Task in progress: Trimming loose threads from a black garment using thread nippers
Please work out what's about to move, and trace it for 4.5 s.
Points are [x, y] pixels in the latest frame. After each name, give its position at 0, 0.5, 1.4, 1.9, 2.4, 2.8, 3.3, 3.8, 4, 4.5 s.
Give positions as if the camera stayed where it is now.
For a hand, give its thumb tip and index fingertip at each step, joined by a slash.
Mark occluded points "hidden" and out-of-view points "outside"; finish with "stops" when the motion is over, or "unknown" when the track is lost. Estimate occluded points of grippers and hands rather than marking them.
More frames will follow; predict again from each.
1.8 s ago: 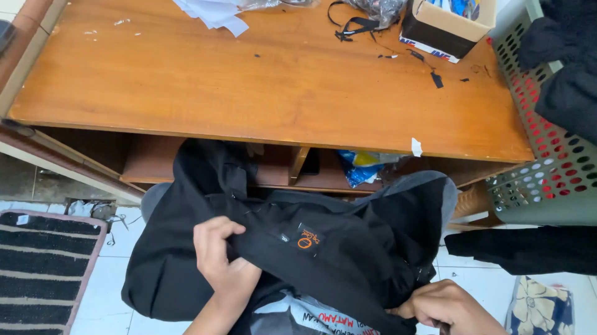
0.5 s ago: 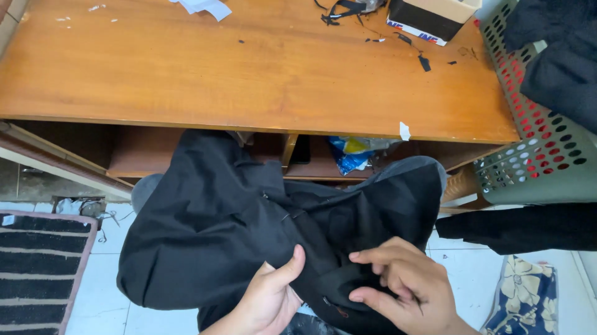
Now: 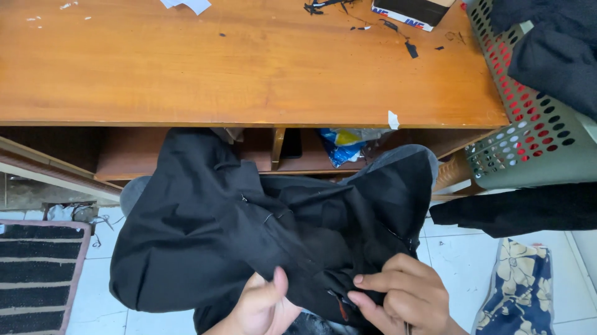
thread nippers: [407, 328] [395, 288] [410, 243] [374, 255] [359, 256] [360, 254] [354, 248] [348, 249] [369, 244] [349, 249]
left hand: [283, 269]/[317, 241] [324, 285]/[317, 240] [315, 270]/[314, 227] [321, 262]/[310, 236] [329, 264]/[315, 254] [330, 265]/[313, 264] [327, 266]/[319, 258] [328, 267]/[321, 255] [328, 264]/[321, 259] [328, 267]/[317, 255]
right hand: [348, 293]/[395, 315] [333, 269]/[386, 284] [447, 269]/[400, 245] [354, 266]/[357, 244] [346, 262]/[347, 244] [346, 259]/[350, 248] [343, 256]/[349, 239] [335, 258]/[346, 245] [350, 251]/[352, 237] [338, 256]/[346, 241]

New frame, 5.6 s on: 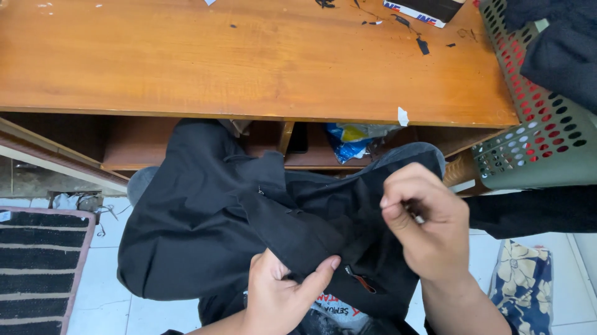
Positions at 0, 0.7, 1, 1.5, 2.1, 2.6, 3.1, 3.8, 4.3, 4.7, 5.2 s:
thread nippers: [413, 210] [345, 237] [457, 192] [487, 217] [522, 224] [389, 246] [369, 324] [393, 238] [388, 223] [416, 245] [425, 230]
left hand: [334, 260]/[323, 253] [334, 262]/[328, 253] [332, 264]/[327, 256] [320, 263]/[323, 238] [319, 266]/[325, 246] [318, 261]/[312, 234] [326, 261]/[311, 261] [325, 259]/[314, 261] [324, 258]/[321, 245] [316, 251]/[307, 236] [311, 254]/[282, 220]
right hand: [384, 200]/[386, 210] [362, 235]/[324, 237] [421, 206]/[421, 201] [454, 205]/[439, 197] [490, 220]/[481, 241] [348, 252]/[358, 238] [352, 283]/[350, 279] [361, 228]/[360, 246] [351, 227]/[348, 212] [376, 244]/[379, 241] [399, 217]/[397, 224]

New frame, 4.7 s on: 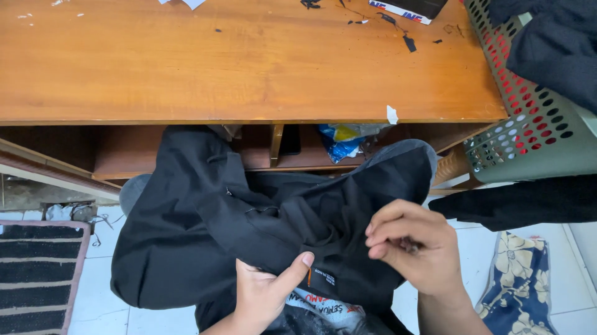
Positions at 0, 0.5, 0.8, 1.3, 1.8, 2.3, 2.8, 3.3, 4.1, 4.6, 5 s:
black garment: [263, 225] [263, 227] [264, 226] [263, 226] [256, 228] [254, 219] [257, 210] [255, 213] [254, 224] [255, 227] [254, 230]
thread nippers: [407, 245] [416, 230] [398, 279] [365, 283] [399, 269] [381, 260] [366, 251] [372, 247] [367, 269] [392, 264] [346, 266]
left hand: [309, 254]/[300, 239] [305, 257]/[275, 224] [313, 257]/[305, 220] [307, 259]/[305, 236] [327, 274]/[309, 238] [283, 235]/[283, 201] [270, 219]/[276, 197] [286, 233]/[284, 208] [325, 261]/[292, 286] [327, 264]/[279, 292] [327, 264]/[287, 296]
right hand: [367, 245]/[371, 242] [390, 217]/[389, 224] [362, 263]/[359, 257] [343, 254]/[339, 258] [370, 257]/[370, 266] unknown

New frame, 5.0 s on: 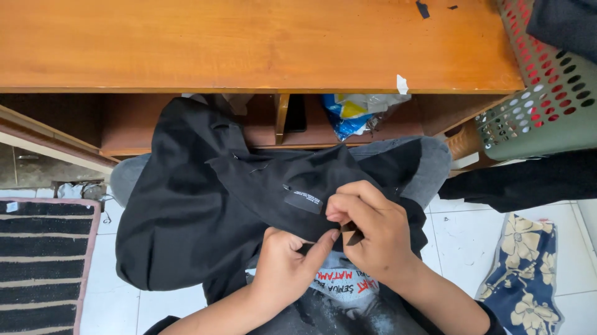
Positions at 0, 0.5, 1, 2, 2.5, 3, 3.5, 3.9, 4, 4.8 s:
black garment: [259, 197] [260, 192] [259, 187] [258, 188] [264, 188] stops
thread nippers: [353, 233] [374, 201] [385, 193] [368, 208] [372, 225] [374, 196] [376, 217] [374, 211] [380, 212] [353, 227]
left hand: [332, 233]/[293, 262] [339, 234]/[307, 256] [315, 205]/[281, 232] [323, 221]/[281, 245] [323, 221]/[286, 246] [324, 222]/[285, 244] [320, 221]/[293, 244] [322, 222]/[323, 224] [319, 218]/[318, 217] [322, 220]/[302, 244]
right hand: [353, 208]/[333, 212] [344, 186]/[342, 191] [357, 181]/[354, 184] [346, 194]/[350, 212] [339, 202]/[339, 197] [357, 197]/[360, 207] [345, 197]/[340, 197] [358, 203]/[357, 225] [365, 205]/[367, 228] [339, 204]/[334, 202]

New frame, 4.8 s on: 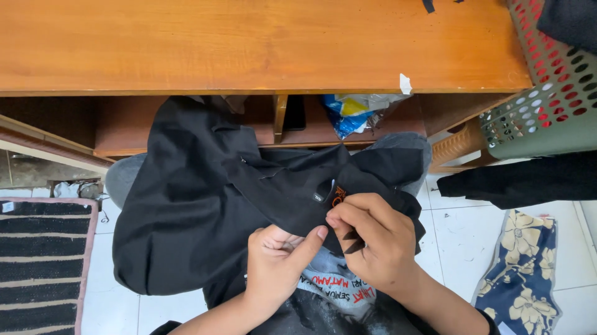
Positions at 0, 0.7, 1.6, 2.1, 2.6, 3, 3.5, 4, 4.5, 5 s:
thread nippers: [354, 241] [372, 244] [370, 234] [420, 217] [369, 231] [363, 228] [358, 227] [357, 228] [345, 224] [344, 224]
left hand: [321, 231]/[301, 256] [322, 233]/[318, 245] [322, 234]/[323, 230] [320, 236]/[311, 245] [310, 218]/[330, 222] [312, 220]/[330, 210] [315, 223]/[324, 229] [317, 225]/[324, 230] [322, 233]/[326, 243] [322, 234]/[288, 270]
right hand: [339, 216]/[334, 214] [329, 222]/[329, 212] [332, 216]/[328, 209] [421, 206]/[383, 200] [364, 241]/[365, 198] [351, 232]/[360, 215] [349, 228]/[354, 216] [344, 232]/[353, 213] [339, 228]/[345, 212] [336, 228]/[346, 211]

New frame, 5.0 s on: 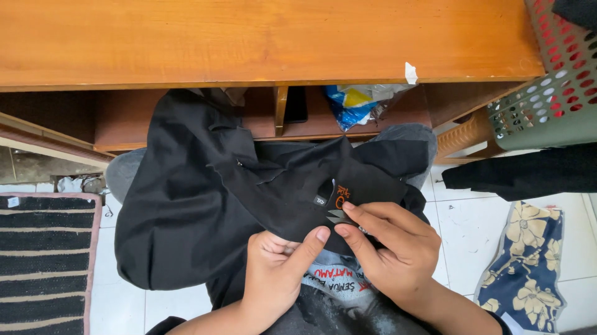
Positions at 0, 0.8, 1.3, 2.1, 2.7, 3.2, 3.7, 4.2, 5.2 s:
thread nippers: [347, 221] [387, 214] [405, 172] [382, 215] [355, 221] [392, 224] [353, 224] [348, 219] [345, 226]
left hand: [324, 231]/[290, 268] [325, 232]/[293, 263] [321, 226]/[296, 253] [323, 231]/[293, 263] [324, 231]/[318, 250] [318, 227]/[291, 258] [316, 220]/[304, 252] [321, 227]/[319, 239] [328, 237]/[313, 264]
right hand: [339, 224]/[349, 207] [348, 245]/[362, 195] [390, 169]/[380, 180] [385, 224]/[367, 188] [342, 204]/[336, 198] [377, 226]/[367, 211] [351, 231]/[355, 213] [346, 224]/[354, 213] [345, 231]/[352, 217]

